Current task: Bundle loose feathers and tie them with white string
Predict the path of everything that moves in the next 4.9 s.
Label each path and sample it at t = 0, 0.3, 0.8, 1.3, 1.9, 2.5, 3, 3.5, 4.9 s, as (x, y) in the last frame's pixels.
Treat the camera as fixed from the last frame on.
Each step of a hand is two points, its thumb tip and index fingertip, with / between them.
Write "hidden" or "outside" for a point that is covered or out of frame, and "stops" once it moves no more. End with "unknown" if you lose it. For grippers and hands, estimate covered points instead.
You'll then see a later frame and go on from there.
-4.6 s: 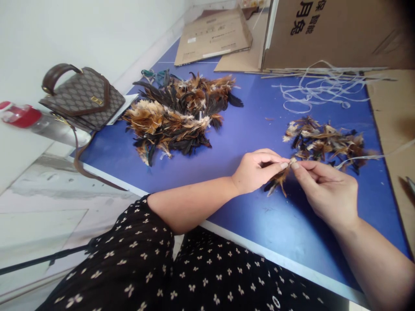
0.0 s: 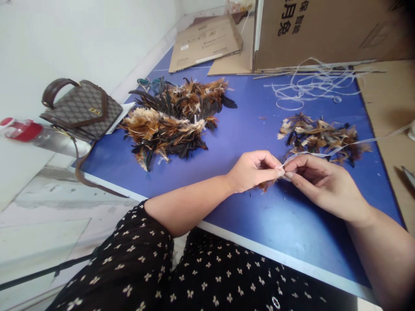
brown and black feather bundle: (268, 181) (267, 169) (268, 168) (269, 169) (267, 164) (270, 173) (265, 168) (266, 174) (268, 192)
white tying string: (321, 155) (321, 153) (318, 153) (316, 153) (334, 150) (326, 154) (309, 154) (323, 155) (310, 159)
left hand: (292, 177)/(275, 172) (281, 169)/(278, 171) (285, 168)/(279, 173) (283, 169)/(279, 173) (280, 161)/(271, 165) (281, 164)/(272, 164) (276, 151)/(263, 155) (279, 157)/(269, 160) (285, 167)/(277, 173)
right hand: (286, 175)/(285, 173) (284, 172)/(286, 170) (282, 172)/(286, 173) (288, 170)/(292, 177) (286, 169)/(295, 164) (285, 168)/(282, 172) (283, 170)/(282, 175) (286, 170)/(283, 173) (277, 177)/(285, 188)

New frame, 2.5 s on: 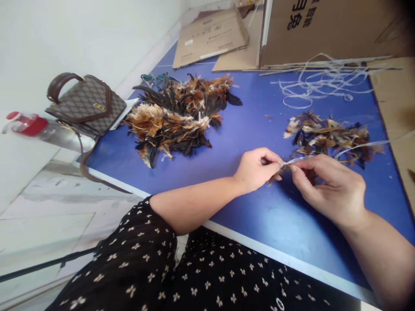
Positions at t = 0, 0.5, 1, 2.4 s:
brown and black feather bundle: (276, 173) (270, 168) (272, 174) (274, 192)
white tying string: (337, 155) (318, 155) (334, 155) (320, 159)
left hand: (288, 164)/(278, 164) (283, 150)/(269, 154) (286, 157)/(275, 159) (292, 167)/(284, 173)
right hand: (292, 169)/(289, 172) (290, 170)/(289, 175) (294, 170)/(291, 173) (284, 177)/(292, 189)

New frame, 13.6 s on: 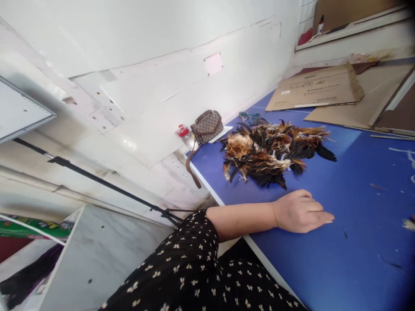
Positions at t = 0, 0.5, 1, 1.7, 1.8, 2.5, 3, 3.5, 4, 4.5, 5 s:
left hand: (332, 223)/(332, 221) (320, 210)/(326, 209) (316, 217)/(320, 219) outside outside outside outside outside outside outside outside

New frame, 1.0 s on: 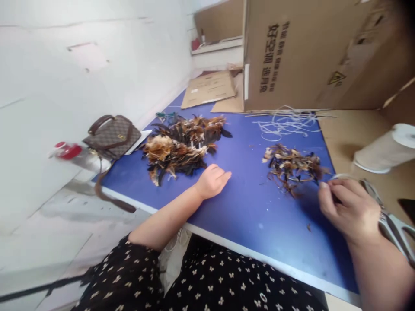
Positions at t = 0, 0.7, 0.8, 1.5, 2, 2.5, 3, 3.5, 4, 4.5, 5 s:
small bunch of dark feathers: hidden hidden hidden (285, 183) (276, 177) (273, 179) (276, 182) (278, 182) (280, 184) (277, 181) (273, 181)
left hand: (228, 178)/(231, 179) (293, 174)/(294, 178) (285, 170)/(286, 173) (283, 176)/(283, 180) (273, 171)/(275, 176) (272, 175)/(274, 180) (279, 179)/(276, 185) (282, 180)/(279, 186) (283, 183)/(284, 188) (279, 174)/(276, 182) (278, 174)/(269, 180)
right hand: (319, 186)/(322, 194) (296, 181)/(295, 183) (297, 181)/(296, 183) (285, 184)/(286, 187) (299, 183)/(288, 175) (300, 173)/(299, 176) (317, 170)/(307, 171) (292, 183)/(291, 172) (281, 188)/(278, 173) (280, 186)/(276, 174) (291, 181)/(291, 170)

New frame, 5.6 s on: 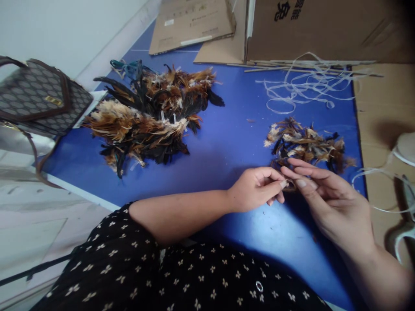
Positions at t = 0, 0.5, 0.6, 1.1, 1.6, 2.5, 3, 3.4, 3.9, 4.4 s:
small bunch of dark feathers: (287, 185) (280, 175) (280, 174) (277, 174) (283, 181) (288, 190) (290, 195) (281, 181) (274, 165) (273, 165)
left hand: (291, 185)/(284, 187) (284, 172)/(276, 177) (283, 171)/(275, 175) (283, 170)/(275, 174) (288, 178)/(280, 183) (301, 192)/(287, 191) (310, 201)/(289, 198) (298, 180)/(282, 185) (282, 163)/(277, 171) (278, 162)/(279, 164)
right hand: (297, 182)/(294, 171) (309, 178)/(306, 171) (302, 182)/(299, 174) (302, 180)/(301, 182) (292, 185)/(290, 181) (293, 190)/(290, 178) (294, 190)/(293, 192) (286, 181)/(279, 171) (298, 182)/(287, 167) (286, 192)/(277, 172)

